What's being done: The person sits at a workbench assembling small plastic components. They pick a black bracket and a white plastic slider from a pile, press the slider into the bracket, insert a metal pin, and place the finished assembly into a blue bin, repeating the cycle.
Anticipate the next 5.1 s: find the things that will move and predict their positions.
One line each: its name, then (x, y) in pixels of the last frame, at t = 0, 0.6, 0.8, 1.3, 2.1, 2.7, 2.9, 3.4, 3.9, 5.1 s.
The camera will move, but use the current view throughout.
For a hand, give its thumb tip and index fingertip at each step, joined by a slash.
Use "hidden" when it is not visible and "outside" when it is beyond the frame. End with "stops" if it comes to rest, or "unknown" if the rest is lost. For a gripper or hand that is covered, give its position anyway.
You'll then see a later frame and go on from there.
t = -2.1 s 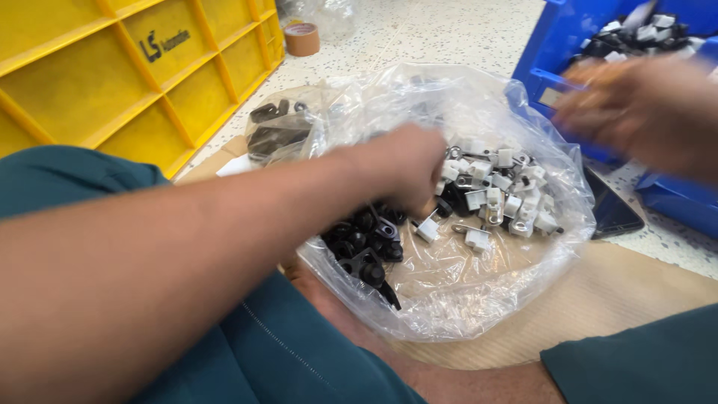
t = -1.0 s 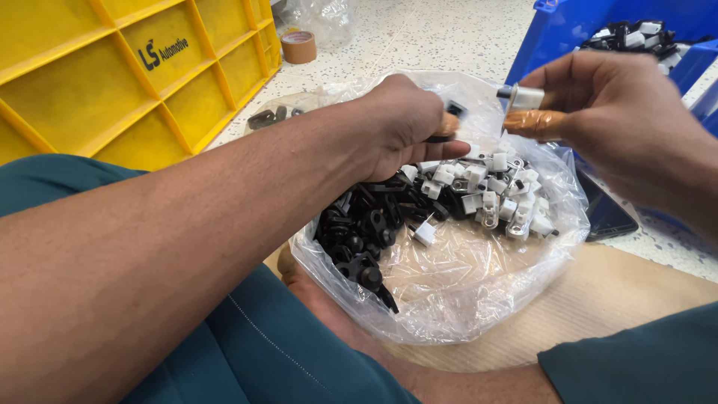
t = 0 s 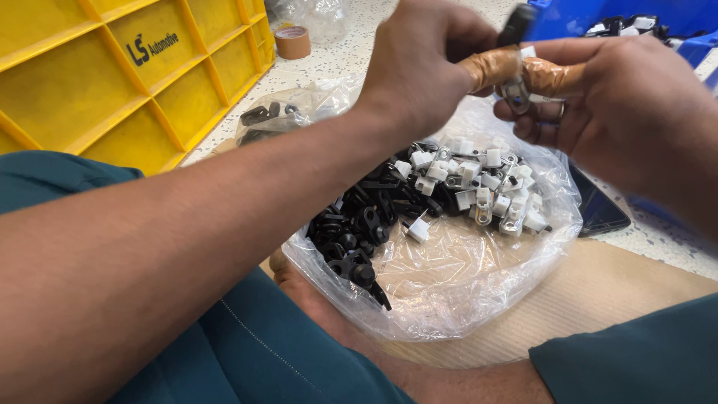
white plastic switch with metal tab: (525, 56) (532, 48) (533, 30) (530, 83) (548, 60) (545, 66) (544, 72) (542, 111) (532, 136) (511, 23)
black oval bracket: (515, 31) (508, 89) (506, 81) (521, 112) (535, 89) (531, 94) (531, 100) (524, 131) (518, 156) (530, 66)
left hand: (511, 63)/(508, 43) (489, 75)/(501, 78) (487, 67)/(506, 53) (502, 77)/(514, 89) (526, 38)/(541, 59) (504, 52)/(524, 60) (533, 45)/(541, 67) (528, 78)/(529, 99) (525, 103)/(523, 122) (527, 53)/(535, 61)
right hand: (538, 63)/(496, 60) (515, 55)/(502, 46) (525, 54)/(506, 41) (541, 60)/(514, 46) (562, 22)/(526, 33) (550, 54)/(517, 33) (573, 27)/(528, 35) (567, 38)/(520, 64) (533, 95)/(502, 82) (563, 27)/(533, 37)

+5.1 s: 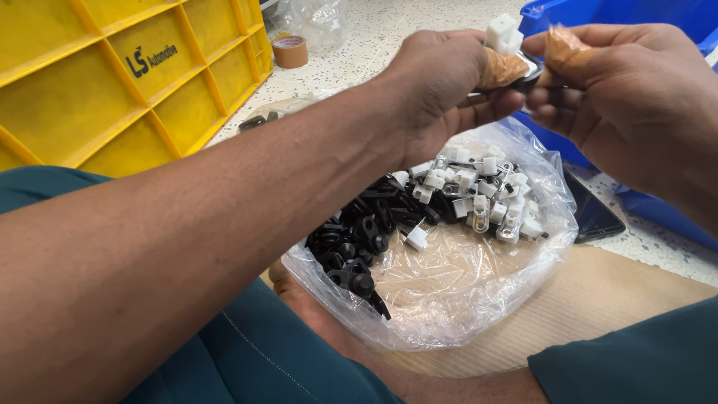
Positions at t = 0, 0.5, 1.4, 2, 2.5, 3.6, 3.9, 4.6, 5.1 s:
white plastic switch with metal tab: (504, 35) (520, 45) hidden hidden hidden hidden hidden hidden hidden
black oval bracket: (524, 76) (537, 87) hidden hidden hidden hidden hidden hidden hidden
white plastic switch with metal tab: (416, 238) (416, 238) (418, 236) (526, 138) (494, 156) (515, 111) (526, 72) (511, 109) (502, 132)
black oval bracket: hidden hidden hidden (457, 159) (465, 160) (518, 74) (502, 86) (479, 133) (493, 154)
left hand: (520, 64)/(528, 72) (513, 78)/(536, 76) (380, 236)/(392, 222) (468, 144)/(467, 153) (463, 149)/(462, 158) (496, 87)/(496, 68) (478, 89)/(487, 98) (465, 117)/(480, 115) (488, 120)/(495, 135)
right hand: (555, 38)/(526, 48) (528, 32)/(505, 37) (416, 256)/(407, 225) (541, 108)/(514, 124) (508, 147)/(494, 135) (529, 88)/(496, 95) (535, 93)/(520, 74) (509, 127)/(485, 126) (514, 93)/(493, 103)

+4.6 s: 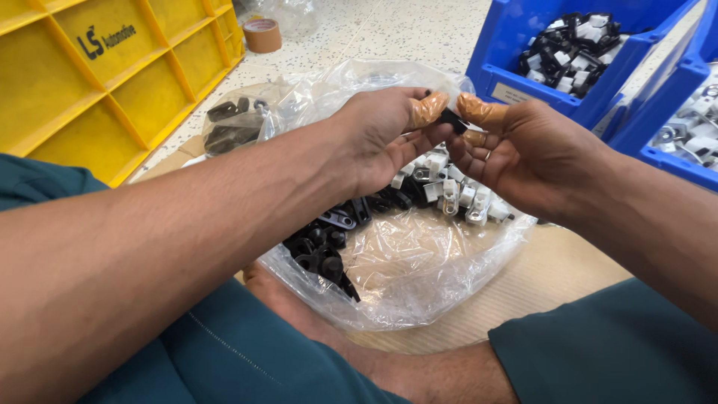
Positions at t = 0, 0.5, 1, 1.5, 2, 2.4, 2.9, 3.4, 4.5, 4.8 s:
white plastic switch with metal tab: (478, 93) (469, 116) (474, 94) (506, 89) (495, 105) (455, 67) (473, 59) (483, 59) hidden hidden
black oval bracket: (451, 119) (465, 139) (471, 115) (493, 112) (479, 128) (436, 73) (495, 93) (504, 100) hidden hidden
white plastic switch with metal tab: (451, 193) (451, 193) (451, 193) (451, 193) (451, 193) (451, 193) (451, 193) (451, 193) (453, 191) (469, 114)
left hand: (437, 103)/(452, 100) (458, 105)/(466, 120) (462, 70)/(470, 87) (490, 65)/(495, 83) (485, 80)/(486, 93) (470, 83)/(462, 72) (475, 67)/(492, 86) (483, 79)/(489, 83) (389, 179)/(394, 162) (414, 107)/(420, 112)
right hand: (479, 113)/(457, 112) (484, 78)/(465, 88) (497, 75)/(474, 65) (505, 39)/(485, 47) (478, 54)/(448, 68) (496, 77)/(471, 85) (502, 53)/(486, 63) (493, 42)/(471, 41) (458, 202)/(454, 181) (483, 125)/(468, 105)

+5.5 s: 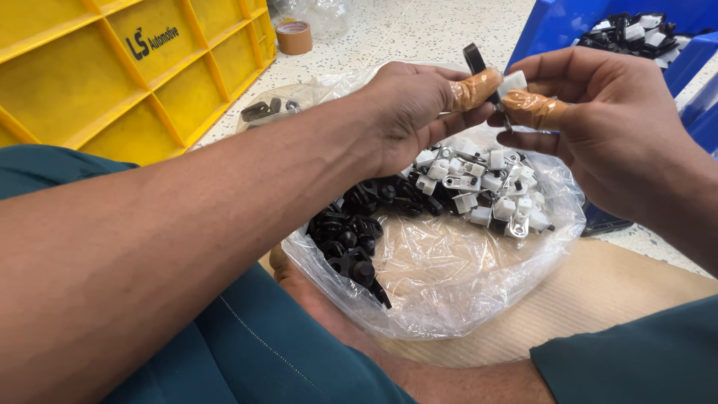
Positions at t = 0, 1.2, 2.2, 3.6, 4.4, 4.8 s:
white plastic switch with metal tab: (512, 85) (508, 53) (545, 50) (488, 58) (518, 43) hidden
black oval bracket: (480, 72) (497, 87) (533, 80) (516, 88) (539, 90) hidden
left hand: (485, 85)/(493, 87) (482, 79)/(495, 59) (520, 32)/(535, 50) (508, 84)/(510, 88) (521, 60)/(538, 71) (457, 78)/(459, 86)
right hand: (521, 100)/(511, 81) (534, 82)/(510, 83) (557, 26)/(524, 22) (547, 48)/(521, 76) (531, 29)/(513, 38) outside/(569, 6)

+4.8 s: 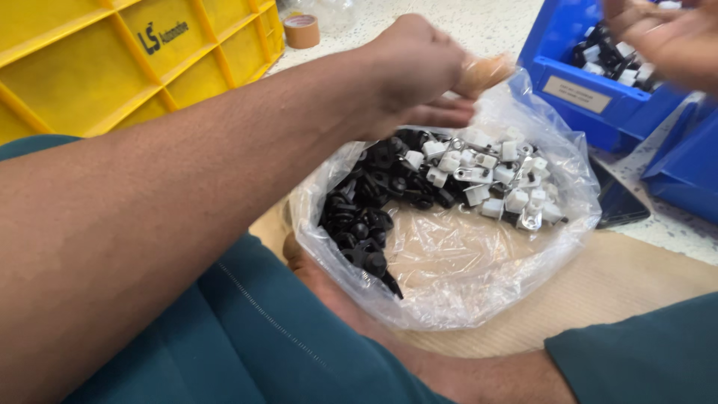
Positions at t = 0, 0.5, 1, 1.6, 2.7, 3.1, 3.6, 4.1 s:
white plastic switch with metal tab: hidden hidden (515, 203) (525, 119) (531, 64) (533, 90) (543, 46) (521, 47)
black oval bracket: hidden hidden (433, 102) (470, 78) (491, 51) (543, 46) (525, 85) (520, 74)
left hand: (469, 68)/(470, 77) (380, 228)/(393, 216) (462, 126)/(445, 125) (479, 85)/(476, 95) (484, 80)/(486, 65) (518, 73)/(515, 47) (510, 68)/(520, 71) (493, 58)/(509, 53)
right hand: outside (518, 199)/(517, 172) (516, 220)/(503, 191) (537, 129)/(514, 123) (539, 77)/(523, 54) (550, 66)/(518, 73) (543, 53)/(530, 42) (558, 62)/(532, 63)

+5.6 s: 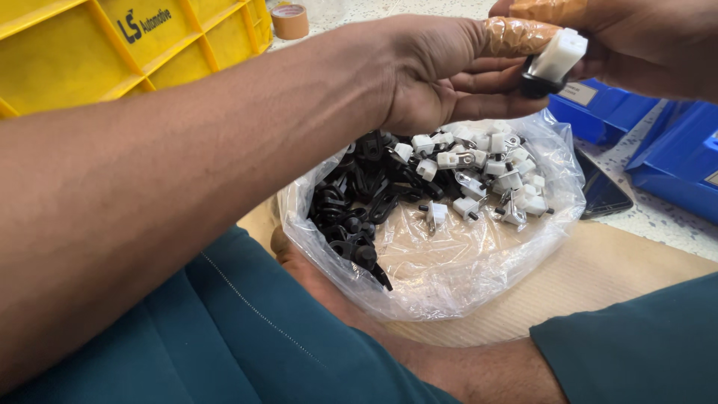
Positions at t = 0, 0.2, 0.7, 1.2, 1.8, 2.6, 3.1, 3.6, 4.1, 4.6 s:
white plastic switch with metal tab: (559, 54) (536, 38) (495, 39) (527, 24) hidden hidden hidden hidden hidden hidden
black oval bracket: (541, 82) (516, 69) (524, 78) (545, 75) hidden hidden hidden hidden hidden hidden
white plastic switch with metal tab: (436, 213) (436, 213) (436, 213) (436, 213) (436, 213) (483, 132) (528, 55) (509, 79) (545, 40) (537, 35)
black oval bracket: hidden hidden hidden hidden hidden hidden (461, 93) (482, 93) (517, 22) (510, 57)
left hand: (543, 43)/(537, 62) (528, 23)/(519, 49) (507, 62)/(520, 76) (541, 48)/(550, 63) (458, 66)/(459, 73) (409, 202)/(410, 202) (475, 90)/(478, 97) (491, 67)/(487, 87) (503, 51)/(511, 41) (495, 48)/(512, 72)
right hand: (533, 7)/(503, 20) outside/(503, 28) (561, 22)/(531, 53) (550, 15)/(527, 20) outside (445, 238)/(452, 218) (531, 74)/(526, 56) (519, 104)/(511, 69) (561, 57)/(528, 48) (541, 47)/(536, 29)

